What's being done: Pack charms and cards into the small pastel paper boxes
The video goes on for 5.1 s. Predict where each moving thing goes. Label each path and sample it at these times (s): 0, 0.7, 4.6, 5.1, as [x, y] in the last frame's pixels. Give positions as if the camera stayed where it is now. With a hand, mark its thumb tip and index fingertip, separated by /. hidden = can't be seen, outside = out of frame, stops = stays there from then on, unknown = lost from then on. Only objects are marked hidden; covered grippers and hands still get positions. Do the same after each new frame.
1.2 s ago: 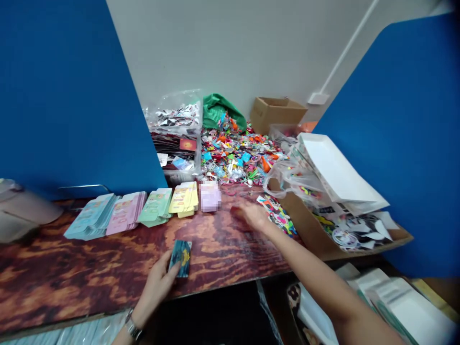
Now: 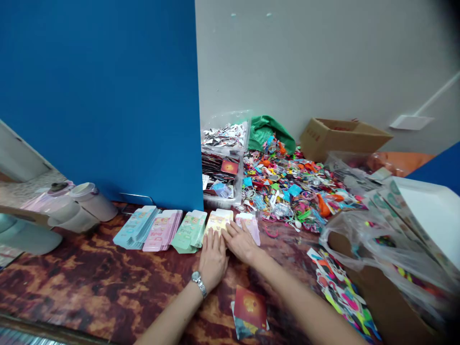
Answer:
left hand: [226, 254]/[223, 234] [223, 234]/[222, 225] unknown
right hand: [226, 238]/[221, 230] [228, 239]/[223, 227] [217, 148]/[212, 144] [224, 137]/[220, 132]

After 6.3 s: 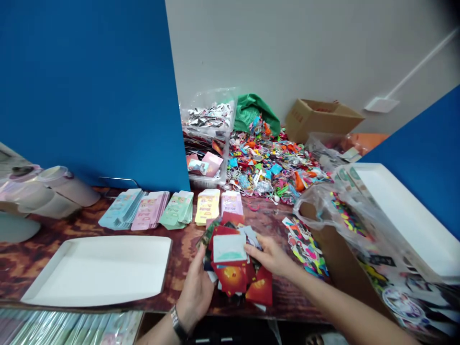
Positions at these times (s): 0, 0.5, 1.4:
big bunch of red cards: [230, 255] [222, 268] [224, 260]
left hand: [205, 243]/[215, 235] [212, 271]/[212, 269] [209, 258]/[210, 238]
right hand: [245, 246]/[240, 245] [227, 254]/[220, 246] [243, 307]/[235, 272]

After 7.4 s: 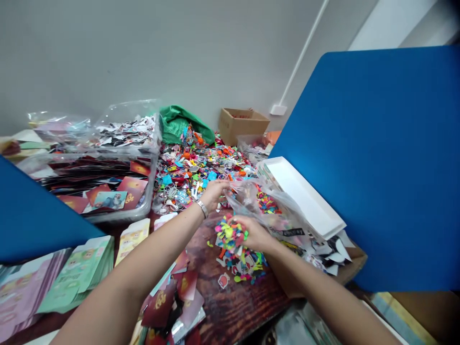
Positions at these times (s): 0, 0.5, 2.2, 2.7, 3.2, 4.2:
translucent plastic bag of charms: [260, 203] [259, 204] [266, 205] [269, 205] [257, 204] [285, 209]
handful of neon plastic charms: [231, 235] [209, 252] [220, 256] [220, 256] [220, 256] hidden
handful of neon plastic charms: hidden hidden hidden [272, 203] [269, 211] [220, 246]
left hand: [230, 178]/[230, 180] [232, 180]/[234, 181] [259, 185]/[260, 179] [249, 184]/[247, 177] [236, 186]/[232, 184] [264, 189]/[261, 181]
right hand: [232, 240]/[227, 229] [219, 272]/[208, 239] unknown

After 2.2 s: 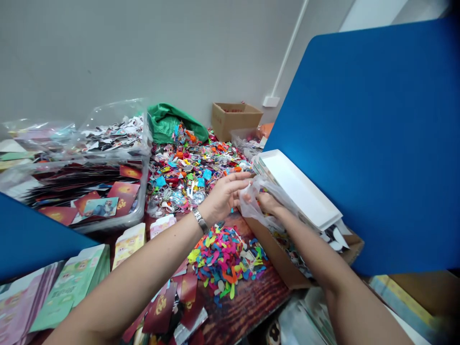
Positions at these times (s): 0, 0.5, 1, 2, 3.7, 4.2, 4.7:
translucent plastic bag of charms: [260, 201] [264, 200] [252, 200] [277, 203] [280, 174] [278, 176] [274, 176]
handful of neon plastic charms: hidden [269, 197] [265, 207] [220, 245] [221, 255] stops
left hand: [252, 181]/[252, 174] [241, 181]/[240, 173] [229, 184]/[226, 181] [257, 184]/[254, 176] [273, 120]/[265, 121] [267, 120]/[258, 122] [267, 120]/[258, 125]

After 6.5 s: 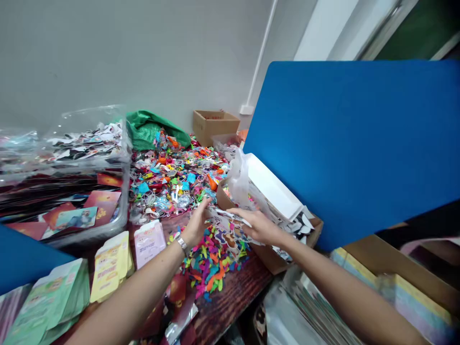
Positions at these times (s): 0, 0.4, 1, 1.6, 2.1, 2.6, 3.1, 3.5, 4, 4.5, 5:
handful of neon plastic charms: [208, 264] [208, 264] [208, 264] [208, 264] [208, 264] [208, 264] [208, 264] [202, 267] [199, 263] [202, 265] [194, 252]
bunch of white paper stickers: [230, 220] [220, 231] [214, 236] [213, 237] [216, 246] [221, 245] [221, 245] [224, 247] [224, 239] stops
pink paper sticker: hidden hidden hidden hidden [228, 241] [277, 221] [284, 236] stops
left hand: [208, 198]/[214, 200] [214, 214]/[211, 211] [204, 214]/[203, 213] [198, 220]/[197, 217] [204, 225]/[201, 221] [203, 229]/[204, 215] [216, 243]/[219, 233] [212, 250]/[215, 237] [214, 257]/[219, 249] [208, 246]/[217, 234] [214, 268]/[217, 259]
right hand: [243, 226]/[225, 211] [227, 240]/[218, 221] [222, 224]/[219, 209] [213, 250]/[212, 233] [233, 234]/[229, 233] [286, 217]/[286, 209] [225, 259]/[219, 241] [237, 226]/[228, 217] [239, 221]/[232, 212] [232, 237]/[227, 231] [228, 239]/[222, 231]

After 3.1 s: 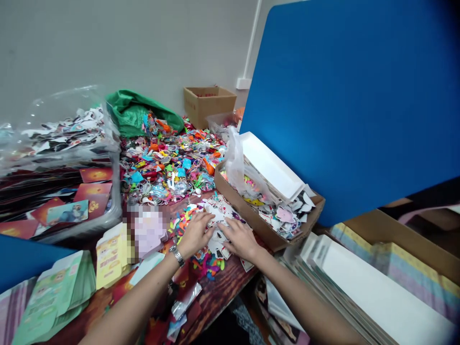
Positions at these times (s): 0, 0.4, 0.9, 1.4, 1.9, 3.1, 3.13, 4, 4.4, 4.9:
big bunch of red cards: [167, 287] [167, 287] [167, 287] [167, 287] [167, 287] [167, 287] [167, 287] [167, 287] outside outside
handful of neon plastic charms: [203, 257] [202, 251] [199, 248] [202, 250] [194, 237] [202, 245] [202, 245] [202, 250] stops
bunch of white paper stickers: [221, 228] [225, 230] [224, 223] [224, 225] [224, 222] [220, 222] [220, 222] [223, 215] [225, 224] [225, 224]
left hand: [215, 228]/[218, 218] [212, 234]/[215, 222] [214, 240]/[219, 233] [208, 231]/[216, 218] [215, 251]/[218, 242] [208, 249]/[209, 243] [209, 250]/[211, 243] [202, 293]/[207, 279] [188, 310]/[190, 289] [174, 332]/[180, 308]
right hand: [225, 241]/[218, 225] [236, 209]/[227, 201] [239, 205]/[231, 196] [232, 220]/[226, 215] [228, 222]/[221, 215] [221, 240]/[224, 238] [222, 235]/[225, 234] [222, 231]/[217, 228] [210, 242]/[200, 232] [199, 227]/[196, 219]

